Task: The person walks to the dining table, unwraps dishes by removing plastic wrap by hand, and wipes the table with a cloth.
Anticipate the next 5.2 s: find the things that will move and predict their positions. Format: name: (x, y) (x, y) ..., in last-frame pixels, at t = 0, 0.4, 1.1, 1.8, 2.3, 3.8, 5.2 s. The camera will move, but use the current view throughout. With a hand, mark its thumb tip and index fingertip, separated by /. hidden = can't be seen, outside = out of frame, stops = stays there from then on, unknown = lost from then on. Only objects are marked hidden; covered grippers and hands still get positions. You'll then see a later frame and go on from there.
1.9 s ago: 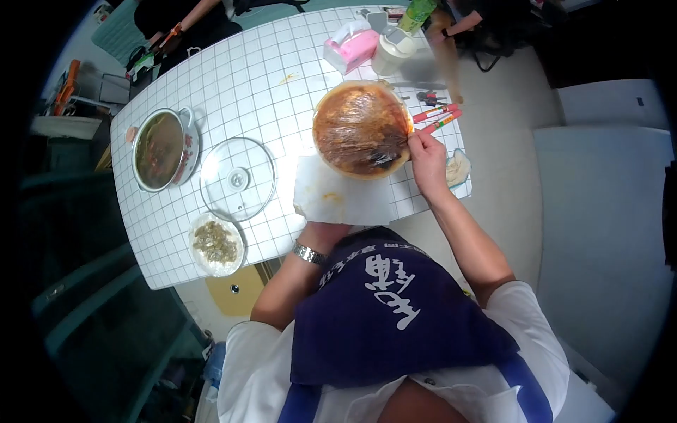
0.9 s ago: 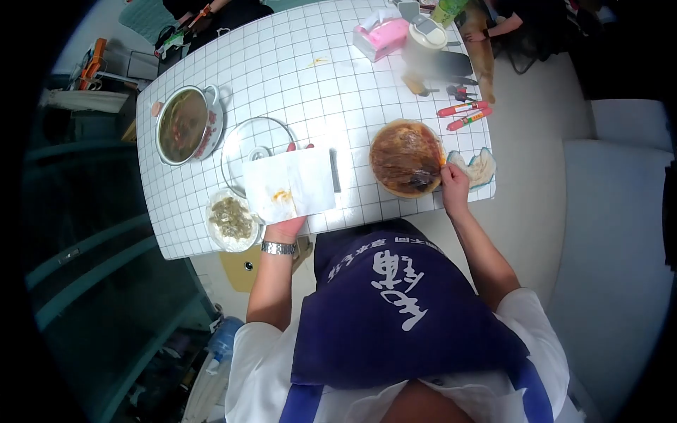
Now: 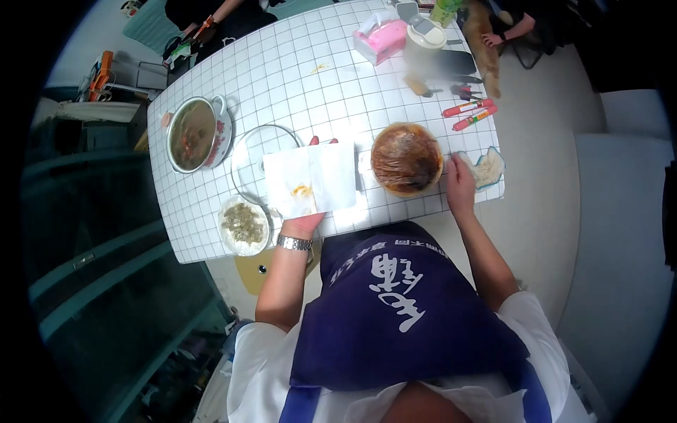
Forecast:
stained white paper tissue: (310, 180) (327, 171) (354, 218) (360, 94) (318, 105) (307, 69) (305, 115)
left hand: (287, 159)/(320, 138) (306, 149)/(335, 127) (342, 202)/(354, 192) (242, 223)/(240, 205) (204, 239)/(202, 235) (205, 228)/(195, 227) (209, 224)/(197, 224)
right hand: (450, 162)/(452, 155) (376, 164)/(376, 157) (361, 225)/(352, 209) (364, 87)/(365, 82) (334, 106)/(327, 101) (316, 64)/(310, 63) (314, 123)/(304, 114)

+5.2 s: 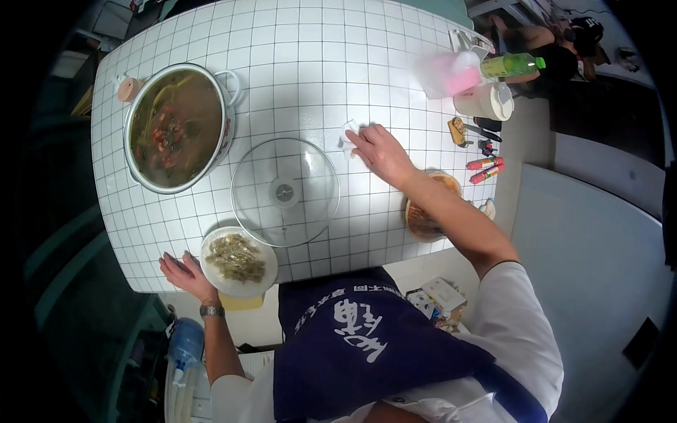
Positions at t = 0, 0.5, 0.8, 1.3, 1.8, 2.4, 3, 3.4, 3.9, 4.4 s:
stained white paper tissue: (350, 137) (330, 96) (357, 69) (351, 89) (347, 106) (337, 93) (357, 64) (343, 116) (352, 87) (440, 160)
right hand: (360, 152)/(350, 137) (339, 100)/(339, 94) (366, 75)/(367, 73) (364, 93)/(364, 89) (365, 105)/(361, 101) (350, 101)/(346, 95) (363, 66)/(362, 63) (348, 118)/(345, 111) (359, 89)/(356, 87) (451, 164)/(443, 147)

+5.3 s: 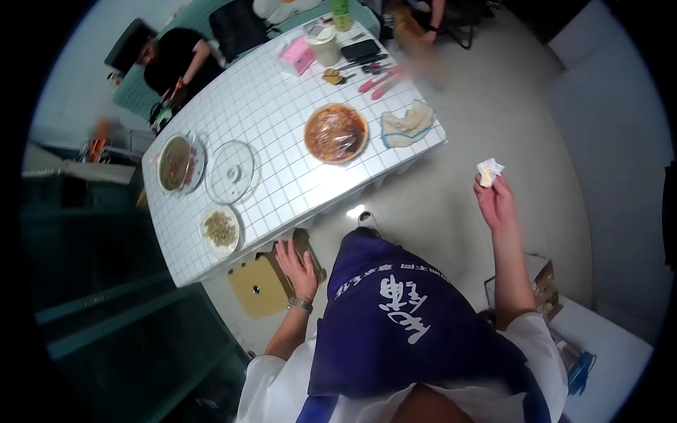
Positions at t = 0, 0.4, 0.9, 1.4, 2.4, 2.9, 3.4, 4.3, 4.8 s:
stained white paper tissue: (489, 171) (485, 149) (472, 113) (433, 105) hidden hidden hidden hidden hidden
beige cloth with blue trim: (407, 125) (407, 125) (407, 125) (407, 125) (400, 110) (376, 91) (401, 134) (374, 110) (404, 139)
red sausage stick with green-yellow label: (387, 85) (387, 85) (387, 85) (387, 85) (387, 85) (382, 72) (376, 70) stops
red sausage stick with white stripe: (378, 80) (378, 80) (378, 80) (378, 80) (378, 80) (373, 68) stops
left hand: (306, 253)/(289, 239) (324, 211)/(309, 193) (316, 184)/(296, 181) (312, 176)/(293, 182) (312, 176)/(292, 181) (320, 193)/(299, 193) (320, 200)/(299, 198) unknown
right hand: (494, 175)/(488, 163) (488, 150)/(483, 142) (475, 112)/(470, 106) (433, 103)/(429, 104) (406, 106)/(399, 102) (379, 87)/(373, 82) (410, 145)/(403, 136) (375, 115)/(364, 106) (417, 152)/(403, 140)

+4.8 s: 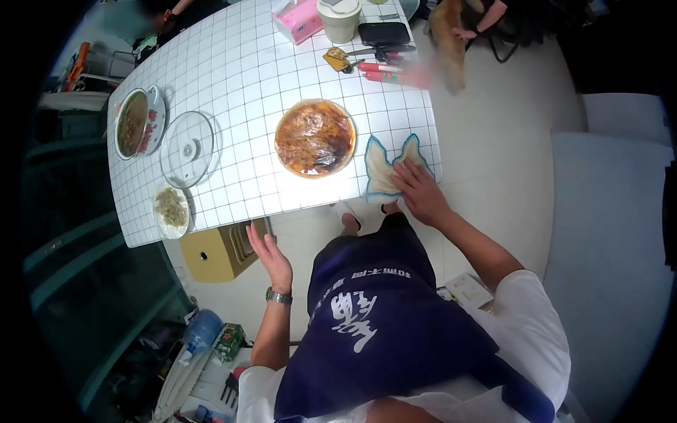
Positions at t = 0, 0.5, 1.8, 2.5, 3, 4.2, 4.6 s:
plastic-wrapped bowl of red-brown food: (315, 139) (315, 139) (315, 139) (315, 139) (315, 138) (252, 223) (257, 207)
beige cloth with blue trim: (395, 167) (355, 100) (325, 201) (406, 139) (412, 144) stops
left hand: (267, 235)/(253, 223) (263, 237)/(250, 223) (254, 244)/(246, 230) (255, 200)/(252, 186) (270, 145)/(287, 147) (215, 247)/(230, 237) (216, 231)/(232, 221)
right hand: (403, 191)/(393, 172) (357, 107)/(350, 89) (341, 212)/(328, 206) (401, 152)/(402, 135) (352, 120)/(342, 122) (266, 207)/(272, 203) (274, 190)/(274, 186)

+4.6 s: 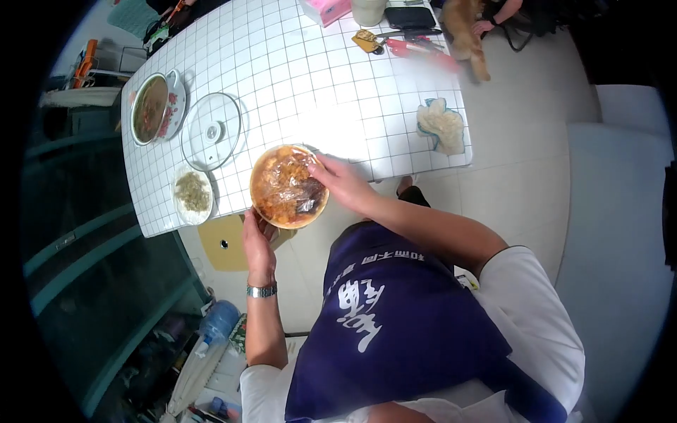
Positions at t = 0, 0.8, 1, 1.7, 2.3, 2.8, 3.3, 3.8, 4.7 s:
plastic-wrapped bowl of red-brown food: (289, 186) (366, 91) (373, 84) (379, 79) stops
beige cloth with blue trim: (441, 126) (441, 126) (441, 126) (436, 123) (318, 149) (325, 144) (294, 131) (273, 32) outside
left hand: (246, 211)/(261, 201) (320, 90)/(335, 96) (330, 80)/(343, 88) (300, 110)/(303, 110) (267, 208)/(275, 198) (235, 226)/(237, 214) (194, 248)/(184, 238) (157, 217)/(152, 223) (156, 217)/(152, 223)
right hand: (311, 166)/(309, 164) (405, 73)/(392, 79) (415, 67)/(401, 72) (444, 144)/(443, 119) (308, 175)/(304, 150) (308, 157)/(315, 132) (282, 148)/(280, 124) (258, 41)/(266, 22) (261, 9)/outside

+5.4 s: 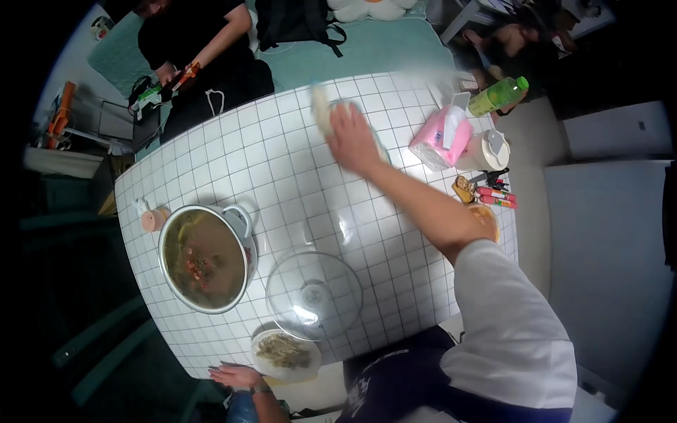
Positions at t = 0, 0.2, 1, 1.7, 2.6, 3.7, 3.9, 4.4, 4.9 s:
beige cloth with blue trim: (336, 116) (368, 101) (279, 205) (351, 244) (399, 297) (401, 314) (405, 322) (425, 306) (424, 301)
white plate of green vegetables: (286, 353) (286, 353) (286, 353) (286, 353) (286, 353) (275, 384) (296, 363) (401, 231) (402, 220)
left hand: (219, 367)/(209, 370) (220, 366)/(209, 369) (219, 366)/(208, 369) (220, 366)/(208, 368) (257, 393)/(244, 383) (254, 398)/(254, 389) (261, 379)/(262, 366) (366, 229)/(369, 222) (371, 218)/(373, 215)
right hand: (333, 135)/(339, 110) (363, 109)/(375, 90) (292, 208)/(269, 195) (365, 262)/(346, 248) (403, 314)/(402, 300) (397, 334)/(393, 325) (414, 334)/(409, 329) (430, 322)/(429, 314) (426, 322)/(425, 308)

